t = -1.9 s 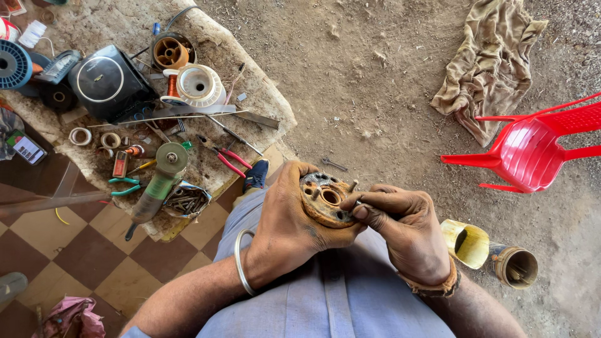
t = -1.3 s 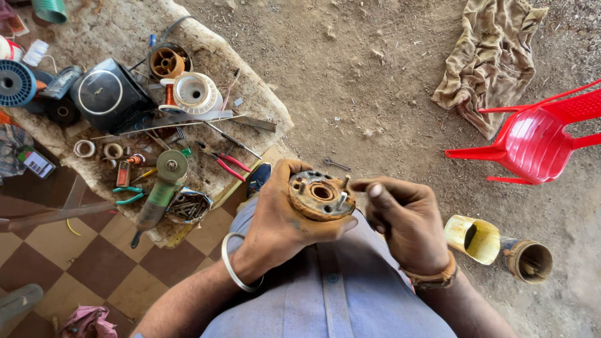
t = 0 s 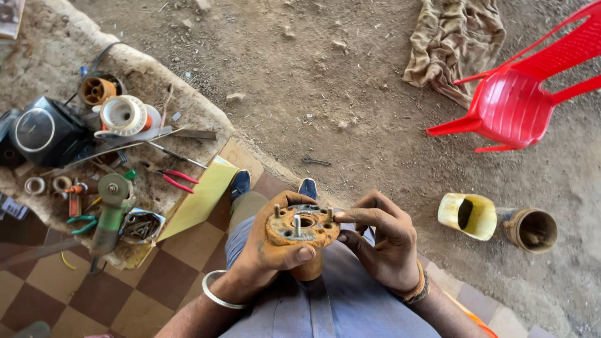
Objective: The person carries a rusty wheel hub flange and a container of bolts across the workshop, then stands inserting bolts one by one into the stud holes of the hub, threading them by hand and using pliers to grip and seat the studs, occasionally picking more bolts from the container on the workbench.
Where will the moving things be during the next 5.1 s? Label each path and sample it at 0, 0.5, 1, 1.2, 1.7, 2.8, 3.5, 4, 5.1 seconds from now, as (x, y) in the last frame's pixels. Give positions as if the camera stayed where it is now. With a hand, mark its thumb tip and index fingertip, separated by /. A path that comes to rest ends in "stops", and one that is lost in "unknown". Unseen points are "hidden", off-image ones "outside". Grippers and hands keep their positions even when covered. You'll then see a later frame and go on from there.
rusty wheel hub flange: (302, 235) (255, 241) (207, 257) (181, 249) (83, 261) (121, 298) (121, 307) (116, 309) (122, 318)
silver threaded stud bolt: (298, 225) (217, 223) (166, 251) (137, 240) (78, 284) (138, 327) (139, 330) (135, 329) (135, 318)
silver threaded stud bolt: hidden hidden hidden hidden (197, 209) (143, 250) (121, 271) (126, 273) (153, 278)
left hand: (309, 250)/(313, 204) (208, 241)/(281, 199) (151, 271)/(225, 210) (120, 268)/(209, 210) (67, 318)/(121, 212) outside/(116, 251) (163, 332)/(99, 260) (157, 327)/(87, 263) (127, 303)/(110, 268)
right hand: (335, 237)/(338, 213) (318, 211)/(313, 194) (236, 244)/(227, 224) (217, 245)/(210, 225) (202, 213)/(196, 190) (161, 246)/(145, 233) (138, 272)/(117, 257) (135, 271)/(125, 259) (151, 286)/(161, 264)

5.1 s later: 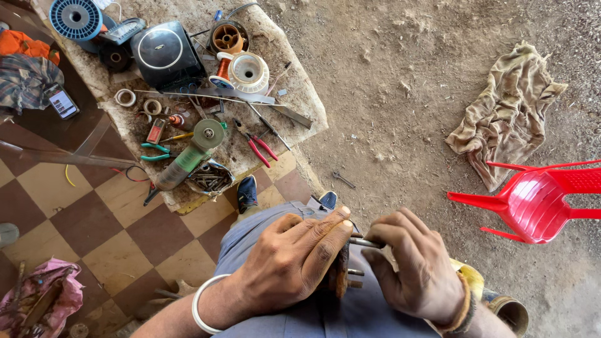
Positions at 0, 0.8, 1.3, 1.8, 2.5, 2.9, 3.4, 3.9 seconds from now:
rusty wheel hub flange: (339, 268) (349, 285) (350, 256) (352, 250) (359, 253) (357, 252) (358, 253) (355, 267)
silver threaded stud bolt: (364, 243) (373, 256) hidden hidden hidden hidden hidden (380, 270)
left hand: (332, 256)/(344, 221) (356, 275)/(360, 245) (357, 274)/(364, 258) (360, 282)/(376, 255) (360, 286)/(379, 259) (361, 285)/(382, 260) (361, 286)/(379, 263) (355, 288)/(373, 289)
right hand: (364, 250)/(374, 234) (368, 262)/(373, 254) (379, 272)/(379, 269) (406, 280)/(388, 266) (407, 277)/(386, 274) (398, 276)/(387, 268) (398, 272)/(383, 269) (382, 277)/(380, 267)

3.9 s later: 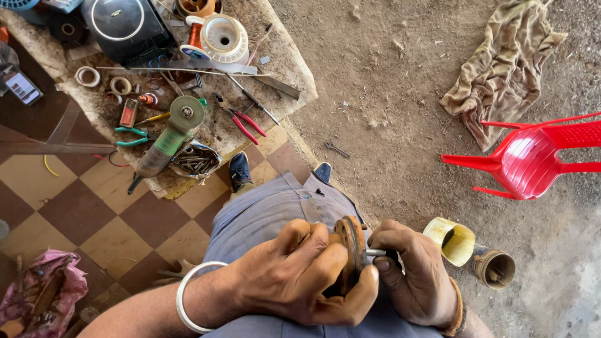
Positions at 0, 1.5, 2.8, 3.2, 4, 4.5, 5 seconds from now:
rusty wheel hub flange: (348, 253) (354, 261) (358, 243) (356, 240) stops
silver threaded stud bolt: hidden (369, 269) (374, 251) (372, 248) stops
silver threaded stud bolt: (376, 253) (372, 247) (380, 234) (379, 231) (374, 227) stops
left hand: (349, 275)/(368, 277) (336, 261)/(356, 246) (340, 246)/(350, 212) (335, 240)/(345, 210) (333, 236)/(342, 207) stops
right hand: (378, 261)/(375, 248) (371, 257)/(376, 240) (376, 234)/(380, 227) (393, 233)/(385, 225) (386, 228)/(383, 226) (377, 227)/(376, 218) (382, 231)/(380, 222)

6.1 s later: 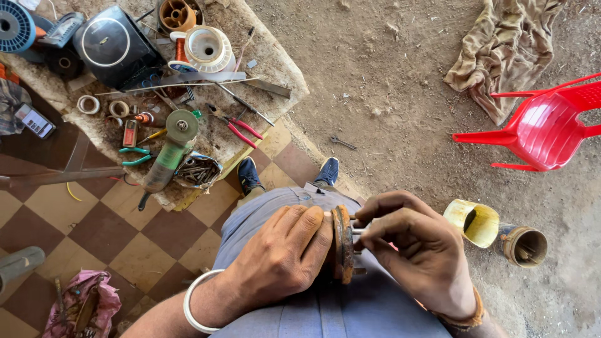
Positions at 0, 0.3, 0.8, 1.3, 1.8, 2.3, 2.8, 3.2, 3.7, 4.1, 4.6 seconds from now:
rusty wheel hub flange: (341, 244) (341, 243) (344, 241) (345, 241) (344, 241) (343, 241) (343, 240) (342, 240) (343, 236) (342, 231) (329, 239)
silver threaded stud bolt: (360, 231) (361, 230) (361, 230) (362, 228) (367, 226) (360, 228) (361, 227) (359, 223) (357, 217) (359, 210) (406, 217)
left hand: (321, 246)/(327, 214) (319, 244)/(327, 211) (322, 245)/(330, 210) (324, 243)/(332, 208) (322, 241)/(331, 209) (322, 242)/(329, 208) (324, 245)/(331, 208) (323, 245)/(331, 210) (322, 242)/(332, 206) (322, 236)/(330, 202) (334, 252)/(321, 207)
right hand: (369, 240)/(364, 225) (368, 243)/(365, 224) (372, 240)/(372, 232) (368, 236)/(367, 223) (368, 237)/(366, 227) (368, 239)/(366, 225) (367, 242)/(365, 216) (374, 240)/(365, 220) (365, 225)/(369, 219) (364, 210)/(374, 209) (385, 226)/(382, 206)

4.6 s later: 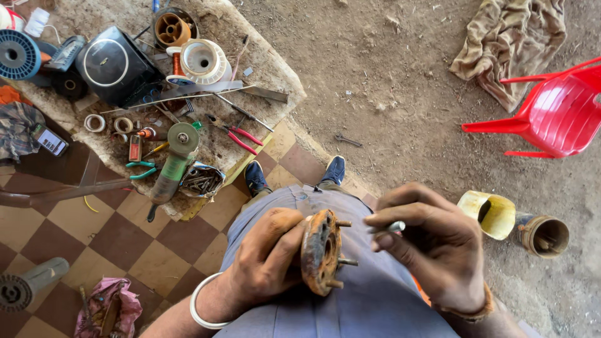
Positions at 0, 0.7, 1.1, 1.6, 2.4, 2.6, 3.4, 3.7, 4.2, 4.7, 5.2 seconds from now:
rusty wheel hub flange: (319, 252) (324, 252) (325, 247) (332, 246) (333, 243) (331, 243) (331, 245) (331, 246) (331, 251) (329, 265) (328, 259)
silver threaded stud bolt: (347, 262) (345, 252) (344, 247) hidden hidden hidden hidden hidden hidden hidden hidden
silver threaded stud bolt: (395, 227) (341, 245) (348, 239) (359, 242) (360, 238) (353, 238) (350, 240) (356, 240) (354, 243) (352, 261) (356, 249)
left hand: (326, 264)/(309, 220) (314, 251)/(312, 219) (306, 244)/(308, 216) (312, 245)/(313, 220) (313, 243)/(315, 217) (311, 242)/(313, 217) (312, 247)/(314, 220) (314, 247)/(315, 225) (315, 255)/(315, 231) (311, 264)/(311, 245) (310, 256)/(306, 239)
right hand: (375, 236)/(370, 216) (349, 254)/(360, 244) (356, 245)/(363, 225) (363, 249)/(367, 240) (359, 243)/(368, 237) (357, 236)/(369, 237) (348, 244)/(359, 236) (351, 250)/(359, 240) (352, 246)/(368, 250) (346, 270)/(363, 260) (359, 249)/(366, 244)

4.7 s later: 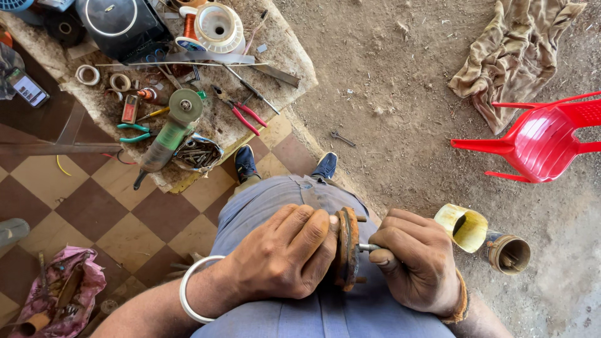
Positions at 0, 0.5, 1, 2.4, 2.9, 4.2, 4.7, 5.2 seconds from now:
rusty wheel hub flange: (346, 249) (345, 243) (347, 240) (346, 246) (346, 250) (329, 245) (337, 255) (346, 250)
silver threaded stud bolt: (369, 248) (372, 237) (380, 234) (380, 238) (372, 242) (346, 223) (348, 240) (366, 234)
left hand: (326, 246)/(329, 227) (325, 239)/(325, 220) (341, 249)/(330, 238) (339, 256)/(330, 245) (335, 260)/(323, 253) (331, 265)/(317, 227) (318, 252)/(320, 240) (327, 258)/(326, 243)
right hand: (365, 255)/(378, 248) (377, 237)/(380, 233) (383, 228)/(373, 238) (376, 245)/(371, 239) (375, 240)/(371, 250) (350, 234)/(352, 214) (351, 242)/(355, 239) (372, 225)/(380, 244)

